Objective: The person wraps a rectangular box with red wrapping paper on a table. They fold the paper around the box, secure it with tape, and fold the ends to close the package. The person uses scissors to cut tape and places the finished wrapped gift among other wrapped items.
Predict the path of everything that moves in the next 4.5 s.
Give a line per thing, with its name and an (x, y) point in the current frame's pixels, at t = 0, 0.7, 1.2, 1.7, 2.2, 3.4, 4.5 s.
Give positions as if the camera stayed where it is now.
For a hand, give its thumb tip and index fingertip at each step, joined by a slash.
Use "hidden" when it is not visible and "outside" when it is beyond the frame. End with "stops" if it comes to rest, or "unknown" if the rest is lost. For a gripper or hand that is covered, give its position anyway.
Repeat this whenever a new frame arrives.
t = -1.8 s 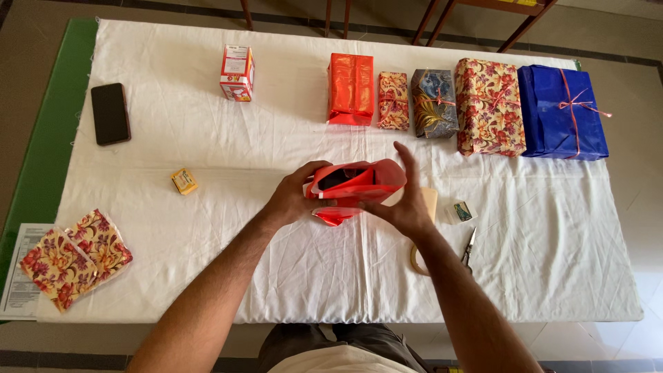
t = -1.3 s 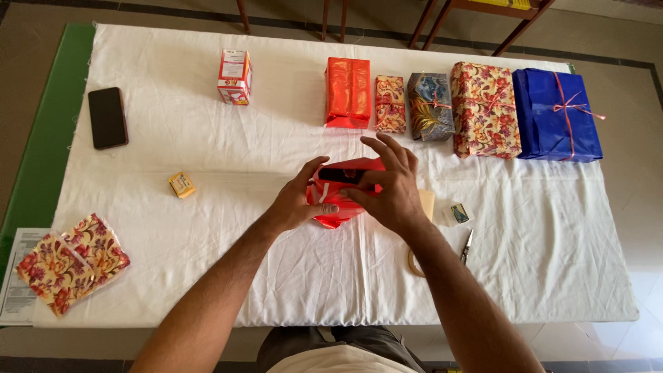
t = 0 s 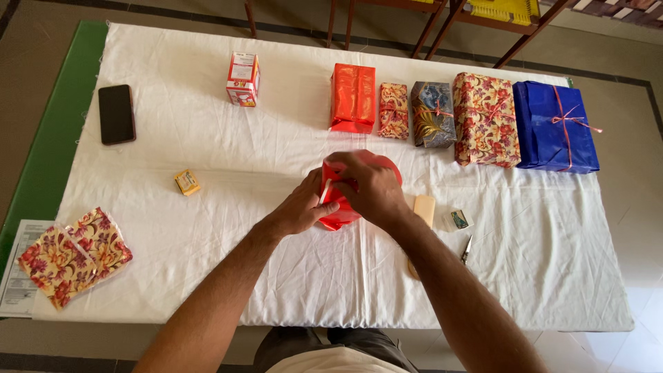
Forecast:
left hand: (340, 206)/(337, 170) (332, 184)/(328, 155) (337, 176)/(326, 154) (331, 166)/(319, 142) (340, 155)/(340, 150) (348, 160)/(312, 128) (336, 164)/(337, 147)
right hand: (338, 183)/(331, 157) (368, 184)/(410, 145) (367, 185)/(380, 177) (364, 185)/(375, 181) (367, 189)/(380, 186) (368, 188)/(375, 188) (345, 196)/(384, 164)

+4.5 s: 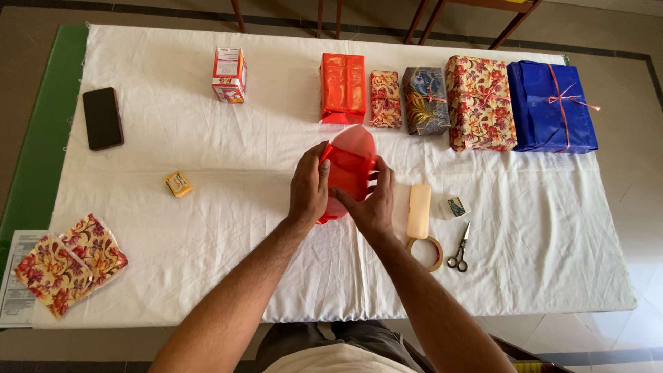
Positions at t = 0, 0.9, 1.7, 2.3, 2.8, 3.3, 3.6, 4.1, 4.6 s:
box partly wrapped in red paper: (343, 181) (337, 182) (336, 182) (335, 183) (338, 182) (331, 187) stops
left hand: (325, 160)/(325, 143) (320, 172)/(324, 151) (321, 178)/(326, 169) (333, 172)/(324, 141) (331, 157)/(325, 139) (350, 143)/(361, 138) (339, 131)/(341, 136) (334, 131)/(337, 123) (333, 131)/(332, 133)
right hand: (337, 192)/(374, 157) (347, 187)/(348, 176) (344, 182)/(350, 174) (345, 181)/(372, 149) (355, 181)/(368, 162) (354, 183)/(349, 164) (351, 184)/(346, 167) (352, 184)/(346, 173) (346, 186)/(346, 175)

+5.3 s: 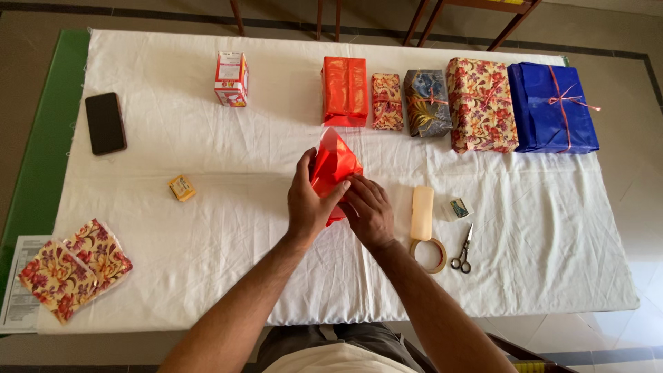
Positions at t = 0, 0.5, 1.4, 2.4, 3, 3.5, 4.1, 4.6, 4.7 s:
left hand: (342, 181)/(311, 150) (336, 177)/(315, 147) (322, 151)/(321, 148) (322, 151)/(315, 156) (331, 158)/(317, 157) (334, 172)/(320, 157) (328, 172)/(330, 158) (310, 158)/(304, 140) (303, 153)/(307, 137)
right hand: (340, 201)/(343, 186) (357, 166)/(366, 144) (349, 181)/(347, 165) (350, 184)/(343, 169) (350, 184)/(341, 169) (331, 211)/(338, 176) (321, 215)/(331, 177) (322, 208)/(355, 169) (328, 204)/(361, 168)

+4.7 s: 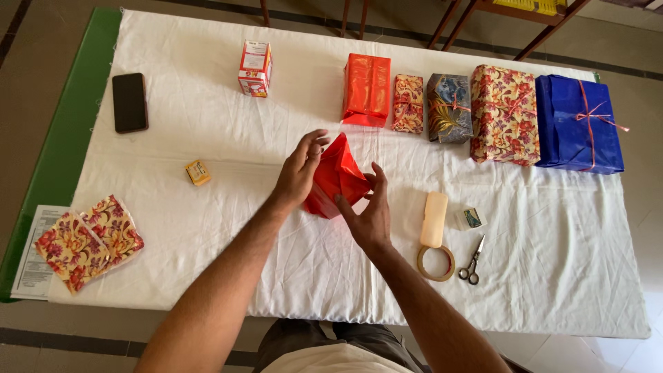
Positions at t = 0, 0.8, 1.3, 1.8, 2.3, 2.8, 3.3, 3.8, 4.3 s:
left hand: (317, 145)/(323, 130) (315, 154)/(326, 141) (338, 196)/(324, 145) (334, 203)/(331, 148) (332, 199)/(325, 142) (332, 202)/(329, 148) (331, 189)/(327, 144) (336, 198)/(330, 140) (340, 202)/(334, 142)
right hand: (338, 198)/(374, 165) (373, 183)/(386, 168) (370, 187)/(372, 181) (340, 183)/(346, 173) (348, 188)/(354, 170) (335, 190)/(350, 168) (352, 208)/(354, 187) (353, 187)/(365, 147) (338, 192)/(346, 164)

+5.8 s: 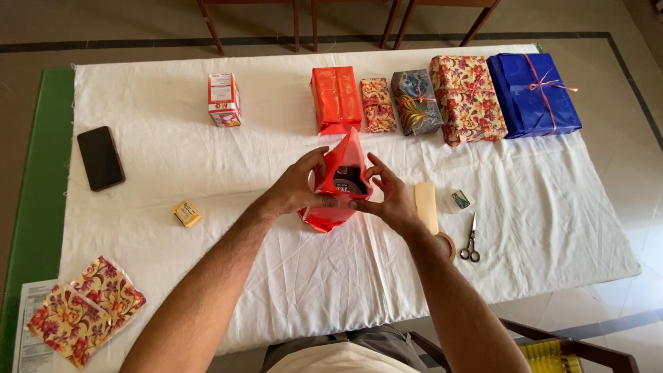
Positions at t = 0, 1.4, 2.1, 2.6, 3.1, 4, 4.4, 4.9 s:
box partly wrapped in red paper: (336, 192) (337, 192) (337, 197) (340, 198) (338, 199) (340, 201) (339, 201) (335, 206)
left hand: (339, 207)/(329, 161) (338, 171)/(331, 165) (342, 188)/(334, 165) (343, 194)/(329, 170) (339, 195)/(330, 177) (341, 195)/(329, 178) (336, 193)/(326, 180) (338, 189)/(322, 176)
right hand: (352, 204)/(363, 180) (359, 187)/(355, 178) (350, 190)/(352, 177) (349, 165)/(345, 152) (358, 163)/(357, 145) (365, 158)/(352, 160) (353, 192)/(354, 176) (349, 188)/(355, 183)

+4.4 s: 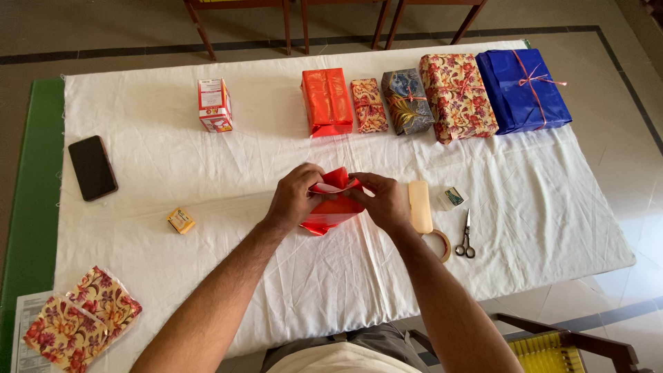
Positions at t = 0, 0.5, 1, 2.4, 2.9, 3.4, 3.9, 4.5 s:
box partly wrapped in red paper: (334, 202) (330, 208) (328, 208) (327, 207) (326, 209) (326, 214) (319, 214) (330, 200)
left hand: (331, 195)/(320, 182) (332, 190)/(316, 178) (330, 190)/(321, 159) (330, 168)/(316, 157) (326, 172)/(315, 155) (313, 184)/(320, 170) (305, 174)/(313, 171) (334, 215)/(336, 177)
right hand: (348, 193)/(348, 177) (344, 189)/(350, 184) (338, 186)/(341, 176) (343, 178)/(349, 170) (341, 181)/(344, 186) (352, 187)/(348, 179) (322, 231)/(326, 190) (352, 219)/(361, 173)

